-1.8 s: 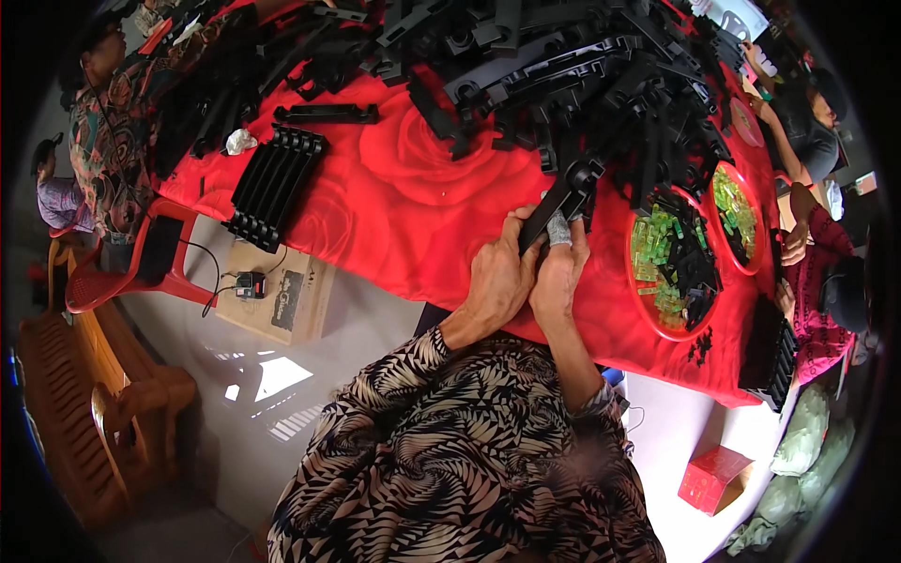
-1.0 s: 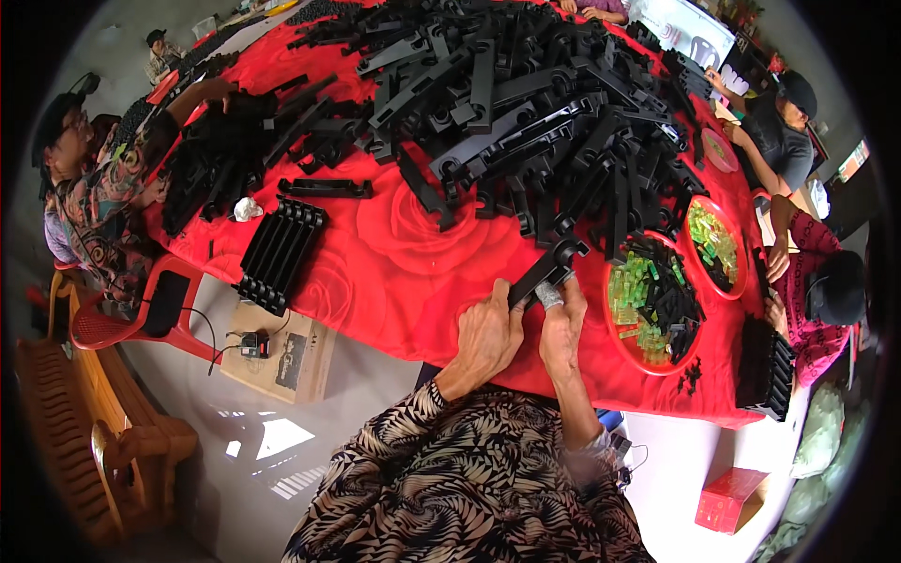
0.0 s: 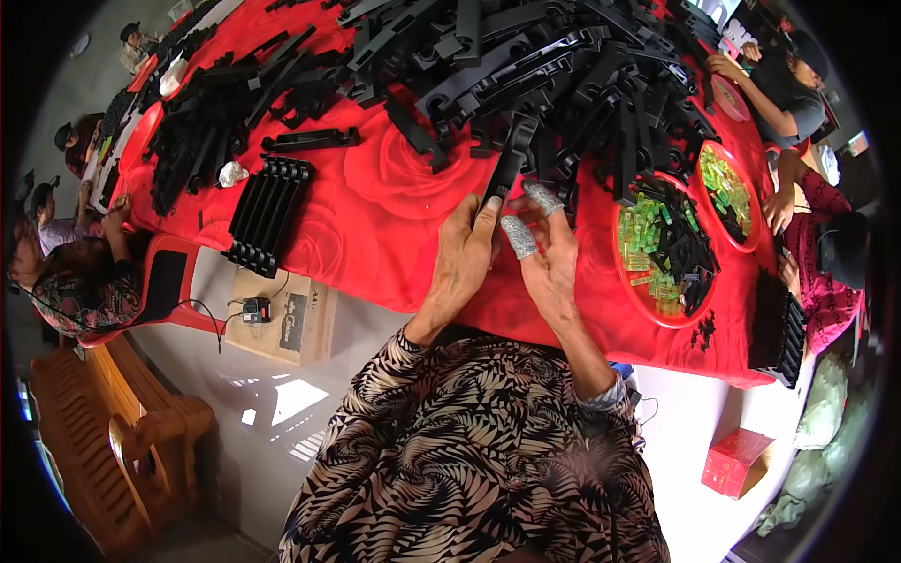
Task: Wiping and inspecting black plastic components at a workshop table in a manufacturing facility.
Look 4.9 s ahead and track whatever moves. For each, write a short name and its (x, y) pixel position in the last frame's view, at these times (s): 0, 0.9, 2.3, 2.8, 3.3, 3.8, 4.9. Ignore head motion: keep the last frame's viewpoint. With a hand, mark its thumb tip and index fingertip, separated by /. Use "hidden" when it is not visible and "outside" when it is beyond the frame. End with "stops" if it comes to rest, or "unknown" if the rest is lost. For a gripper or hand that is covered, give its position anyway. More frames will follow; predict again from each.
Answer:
long black plastic bracket: (507, 166) (523, 200) (548, 243) (550, 256) (546, 263) (549, 247) (548, 245)
left hand: (491, 199)/(494, 225) (504, 237)/(487, 232) (518, 270)/(513, 273) (519, 273)/(508, 274) (524, 278)/(521, 282) (521, 270)/(517, 267) (534, 262)/(523, 267)
right hand: (505, 224)/(523, 188) (529, 229)/(542, 204) (569, 236)/(587, 201) (570, 260)/(601, 216) (565, 270)/(605, 221) (562, 249)/(598, 203) (566, 243)/(596, 200)

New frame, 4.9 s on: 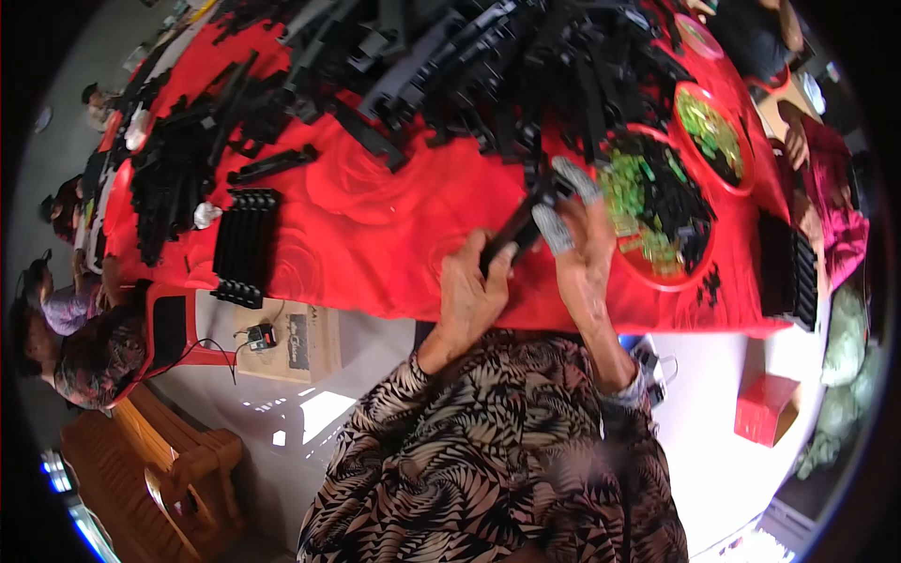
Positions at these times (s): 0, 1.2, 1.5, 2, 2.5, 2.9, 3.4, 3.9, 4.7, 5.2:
long black plastic bracket: (521, 225) (507, 219) (515, 214) (520, 227) (516, 260) (505, 238) (454, 234) (459, 256) (494, 285) (463, 255)
left hand: (511, 246)/(501, 252) (506, 235)/(510, 250) (505, 238)/(504, 246) (498, 253)/(495, 260) (497, 275)/(487, 262) (482, 244)/(471, 198) (395, 188)/(425, 156) (429, 213)/(445, 196) (483, 243)/(488, 221) (423, 210)/(442, 189)
right hand: (539, 221)/(563, 169) (516, 219)/(546, 168) (523, 206)/(548, 157) (540, 217)/(561, 158) (557, 260)/(548, 242) (559, 252)/(546, 225) (485, 276)/(484, 261) (472, 289)/(467, 294) (490, 282)/(473, 274) (482, 288)/(480, 267)

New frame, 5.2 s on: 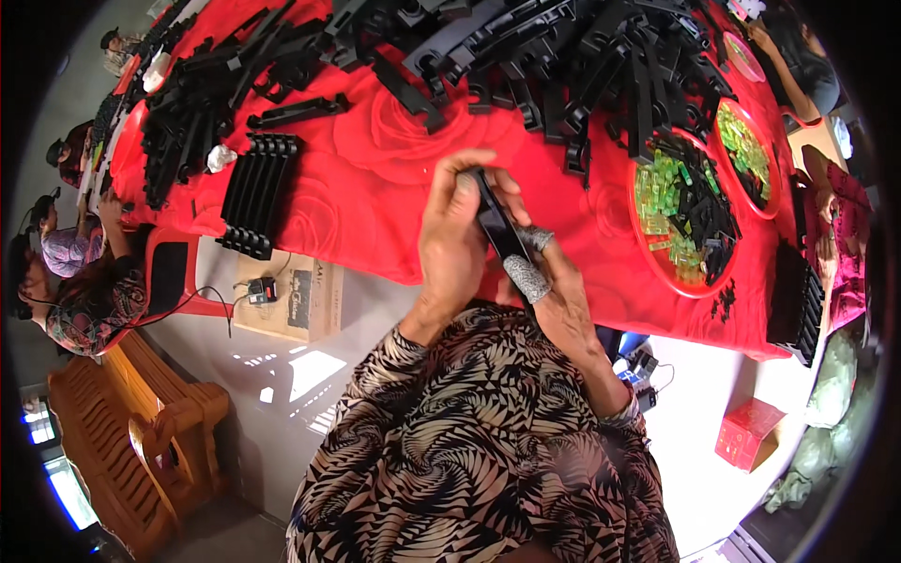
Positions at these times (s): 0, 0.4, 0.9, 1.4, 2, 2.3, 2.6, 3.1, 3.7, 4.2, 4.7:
long black plastic bracket: (498, 229) (492, 234) (498, 240) (505, 240) (503, 245) (497, 242) (496, 246) (495, 236) (475, 231) (503, 224) (560, 259)
left hand: (468, 175)/(488, 157) (430, 170)/(469, 146) (415, 169)/(464, 142) (438, 183)/(478, 150) (471, 214)/(487, 169) (474, 206)/(480, 170) (471, 206)/(476, 167) (457, 191)/(480, 163) (373, 168)/(413, 149) (396, 168)/(437, 148) (489, 289)/(485, 246)
right hand: (510, 266)/(510, 244) (525, 302)/(519, 246) (513, 311)/(526, 236) (516, 286)/(525, 237) (523, 283)/(526, 254) (526, 282)/(526, 249) (539, 285)/(536, 241) (527, 279)/(526, 229) (528, 301)/(553, 244) (547, 291)/(574, 250) (637, 261)/(637, 237)

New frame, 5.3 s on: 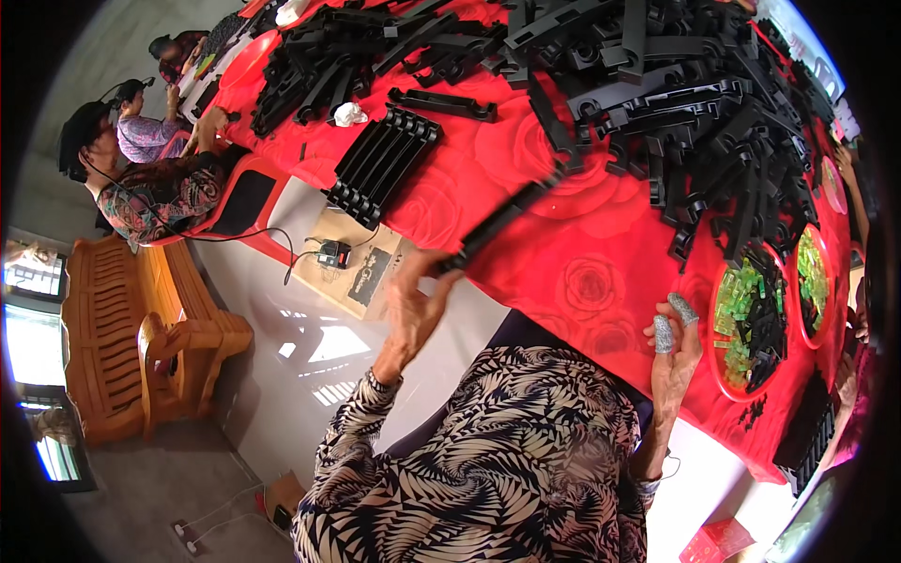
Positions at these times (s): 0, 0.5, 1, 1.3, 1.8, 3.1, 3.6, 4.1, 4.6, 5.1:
long black plastic bracket: (504, 215) (414, 185) stops
long black plastic bracket: (552, 120) (552, 120) (552, 120) (552, 120) (552, 120) (620, 259) (656, 321) (651, 317) stops
left hand: (458, 275)/(449, 256) (395, 238)/(383, 228) (389, 234)/(371, 227) (389, 232)/(370, 227) (386, 229)/(364, 220) (619, 340)/(641, 323) (597, 417)/(635, 404) (575, 395)/(613, 378) (574, 368)/(593, 344) (621, 357)/(617, 310)
right hand: (659, 322)/(673, 298) (656, 319)/(664, 304) (654, 319)/(659, 305) (651, 322)/(658, 306) (648, 320)/(656, 304) (656, 317)/(662, 301) (672, 319)/(672, 302) (649, 331)/(671, 315) (723, 360)/(724, 347) (727, 358)/(725, 324)

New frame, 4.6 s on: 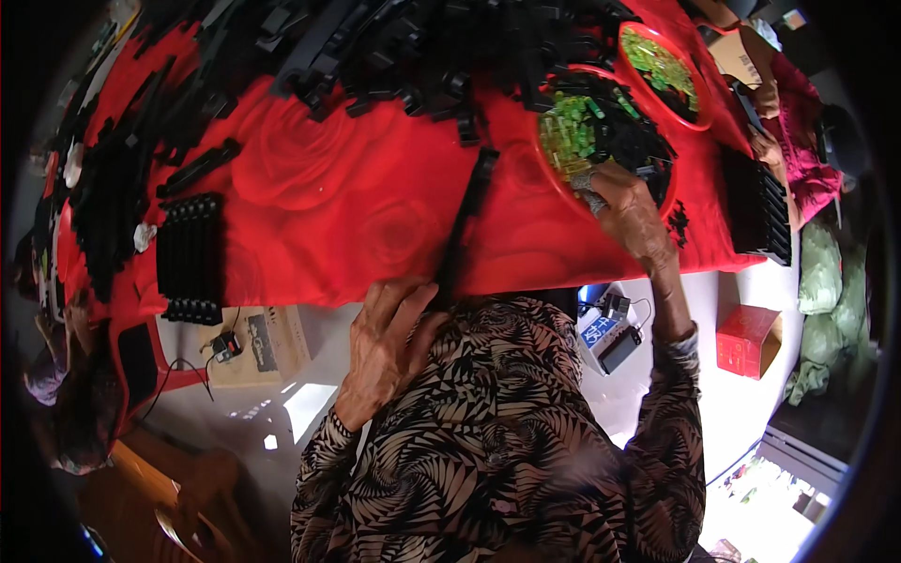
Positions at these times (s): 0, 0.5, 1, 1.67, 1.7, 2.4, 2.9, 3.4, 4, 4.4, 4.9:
long black plastic bracket: (463, 232) (470, 222) (439, 263) (435, 269) (435, 261) (432, 204) (434, 197) (441, 207) (457, 207) (463, 247) (467, 295)
left hand: (435, 319)/(432, 289) (479, 275)/(442, 236) (436, 310)/(420, 280) (407, 288)/(435, 295) (402, 282)/(432, 288) (407, 228)/(422, 217) (415, 225)/(420, 213) (419, 229)/(430, 222) (462, 242)/(448, 233) (442, 285)/(436, 273) (436, 312)/(440, 293)
right hand: (602, 202)/(593, 189) (605, 197)/(576, 168) (595, 186)/(582, 167) (608, 190)/(614, 176) (611, 187)/(617, 173) (456, 218)/(467, 193) (457, 222)/(465, 201) (463, 233)/(464, 211) (473, 251)/(473, 222) (524, 286)/(494, 248) (509, 300)/(468, 274)

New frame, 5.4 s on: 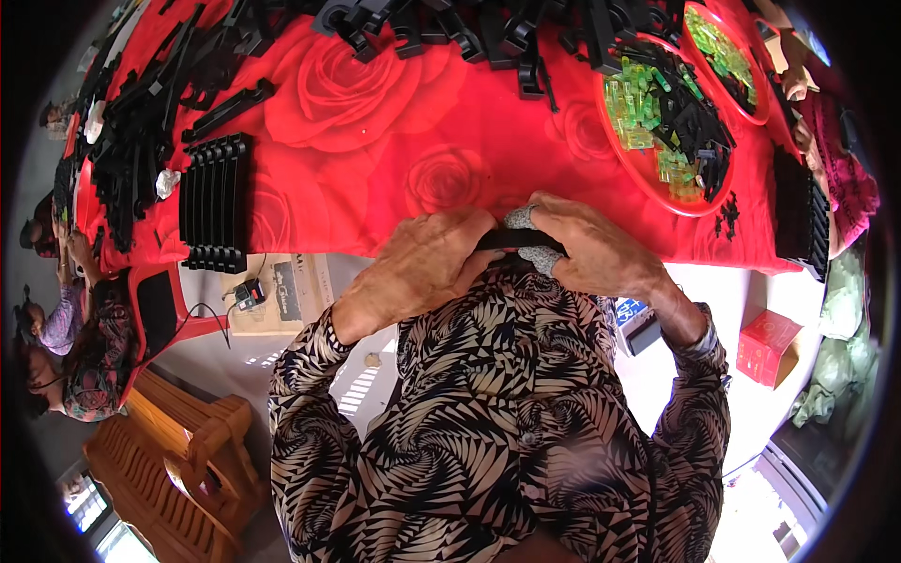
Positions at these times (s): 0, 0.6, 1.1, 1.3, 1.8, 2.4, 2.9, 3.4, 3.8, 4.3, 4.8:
long black plastic bracket: (507, 239) (508, 233) (516, 186) (518, 196) (520, 190) (511, 207) (522, 221) (506, 204) (484, 201) (492, 196) (496, 191)
left hand: (483, 257)/(486, 232) (490, 249)/(491, 213) (484, 219)/(470, 208) (489, 225)/(480, 214) (485, 218)/(492, 205) (485, 230)/(483, 217) (503, 250)/(503, 213) (478, 244)/(491, 239) (464, 234)/(476, 227) (487, 249)/(472, 220) (494, 247)/(476, 216)
right hand: (552, 251)/(534, 227) (538, 257)/(525, 228) (578, 170)/(595, 133) (568, 164)/(576, 126) (559, 141)/(560, 110) (526, 174)/(536, 133) (524, 177)/(534, 149) (530, 131)/(547, 108) (680, 160)/(693, 144) (702, 134)/(709, 109) (690, 128)/(696, 106)

